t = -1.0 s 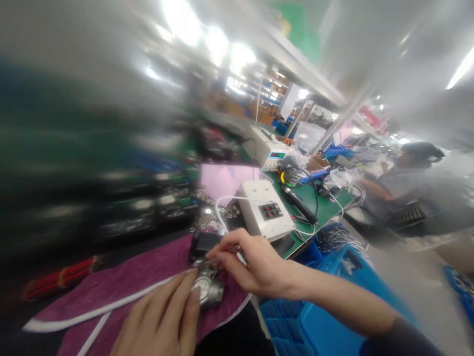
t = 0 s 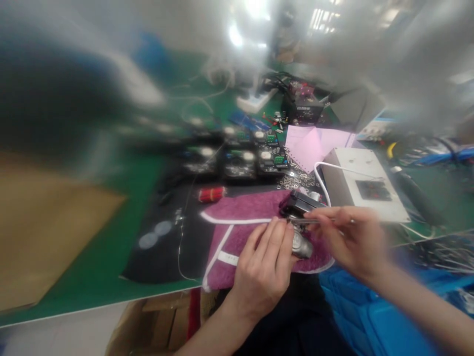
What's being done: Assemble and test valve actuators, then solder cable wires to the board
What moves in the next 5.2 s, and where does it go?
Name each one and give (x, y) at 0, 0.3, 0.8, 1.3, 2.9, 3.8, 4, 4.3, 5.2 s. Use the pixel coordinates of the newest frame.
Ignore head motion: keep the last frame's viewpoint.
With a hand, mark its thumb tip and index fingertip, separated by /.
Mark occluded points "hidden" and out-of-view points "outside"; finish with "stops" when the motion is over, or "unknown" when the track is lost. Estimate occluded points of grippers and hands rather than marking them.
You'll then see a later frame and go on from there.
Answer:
black valve actuator with steel valve body and white cable: (300, 220) (297, 221) (302, 236) (302, 240) (300, 229) (309, 223) (309, 223) (305, 218) (301, 220)
silver combination wrench: (324, 222) (317, 207) hidden hidden (262, 192) (271, 199) (272, 197) (265, 196) (345, 245)
left hand: (293, 253)/(292, 228) (295, 253)/(293, 229) (296, 245)/(290, 225) (287, 237)/(293, 224) (298, 252)/(289, 228) (293, 240)/(290, 234) (289, 239)/(292, 232) (298, 247)/(290, 227) (300, 249)/(289, 228)
right hand: (315, 221)/(325, 220) (305, 202)/(307, 193) (270, 199)/(258, 196) (257, 181)/(276, 197) (241, 170)/(262, 191) (244, 187)/(261, 203) (249, 185)/(264, 201) (243, 175)/(248, 193) (352, 250)/(355, 244)

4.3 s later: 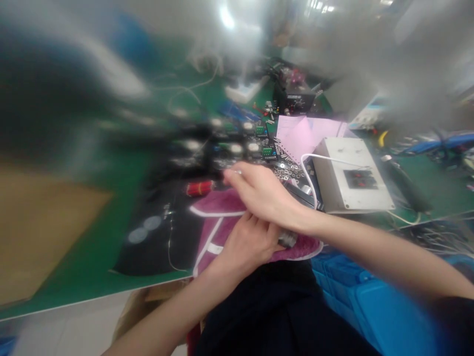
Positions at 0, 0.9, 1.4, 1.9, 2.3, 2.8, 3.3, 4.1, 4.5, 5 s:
black valve actuator with steel valve body and white cable: (294, 210) (290, 211) (290, 211) (292, 219) (283, 211) (260, 191) (271, 193) (288, 197) (287, 200) (285, 200)
silver combination wrench: (250, 189) (329, 234) (325, 234) (318, 236) (331, 239) (389, 213) hidden hidden hidden hidden
left hand: (287, 238)/(279, 218) (289, 239)/(279, 219) (294, 244)/(276, 229) (281, 235)/(277, 233) (283, 235)/(274, 221) (263, 207)/(252, 195) (254, 193)/(256, 191) (275, 215)/(253, 177) (289, 209)/(282, 175) (283, 224)/(277, 172)
right hand: (226, 169)/(233, 186) (335, 239)/(337, 233) (337, 236)/(337, 253) (314, 235)/(323, 251) (333, 244)/(341, 257) (394, 189)/(391, 189) (410, 202)/(401, 194) (282, 214)/(305, 178) (372, 172)/(368, 160) (358, 145)/(358, 145)

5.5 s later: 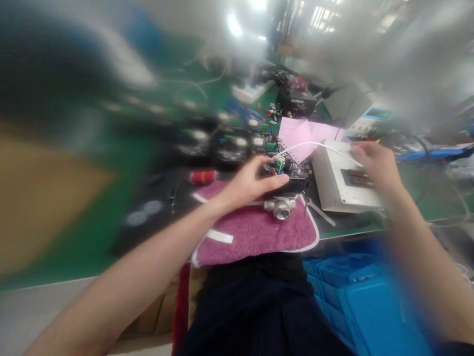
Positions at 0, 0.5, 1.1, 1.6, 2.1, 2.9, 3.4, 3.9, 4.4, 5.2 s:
black valve actuator with steel valve body and white cable: (285, 188) (293, 186) (295, 190) (294, 189) (295, 189) (294, 188) (289, 181) (301, 182) stops
left hand: (286, 180)/(278, 164) (290, 178)/(281, 161) (295, 182)/(282, 164) (295, 183)/(282, 164) (296, 182)/(283, 166) (303, 192)/(275, 162) (286, 173)/(270, 156) (279, 174)/(279, 164) (279, 173)/(278, 168) (278, 173)/(278, 171)
right hand: (353, 149)/(354, 149) (354, 150)/(352, 148) (354, 150)/(352, 148) (355, 150)/(352, 148) (355, 149)/(351, 148) (366, 178)/(365, 163) (285, 194)/(312, 166) (315, 181)/(309, 167) (314, 181)/(310, 168) (311, 182)/(311, 167)

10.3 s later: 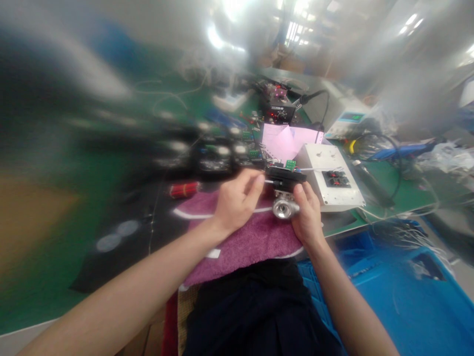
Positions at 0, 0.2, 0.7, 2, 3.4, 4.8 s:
left hand: (263, 181)/(264, 179) (263, 181)/(264, 179) (263, 181)/(264, 179) (262, 189)/(264, 167) (262, 178)/(262, 170) (267, 181)/(261, 170)
right hand: (297, 186)/(295, 173) (297, 186)/(296, 174) (297, 186)/(294, 174) (289, 190)/(290, 179) (286, 189)/(285, 179) (286, 190)/(286, 177)

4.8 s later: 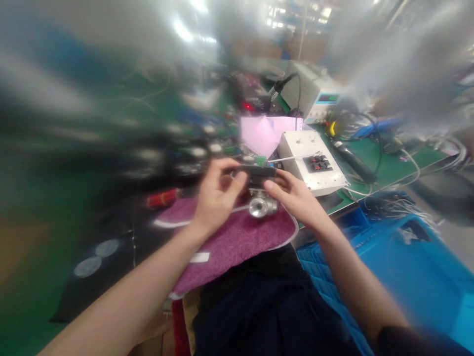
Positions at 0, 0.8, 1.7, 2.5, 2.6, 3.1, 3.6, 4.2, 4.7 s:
right hand: (265, 183)/(268, 170) (313, 128)/(312, 128) (299, 141)/(299, 139) stops

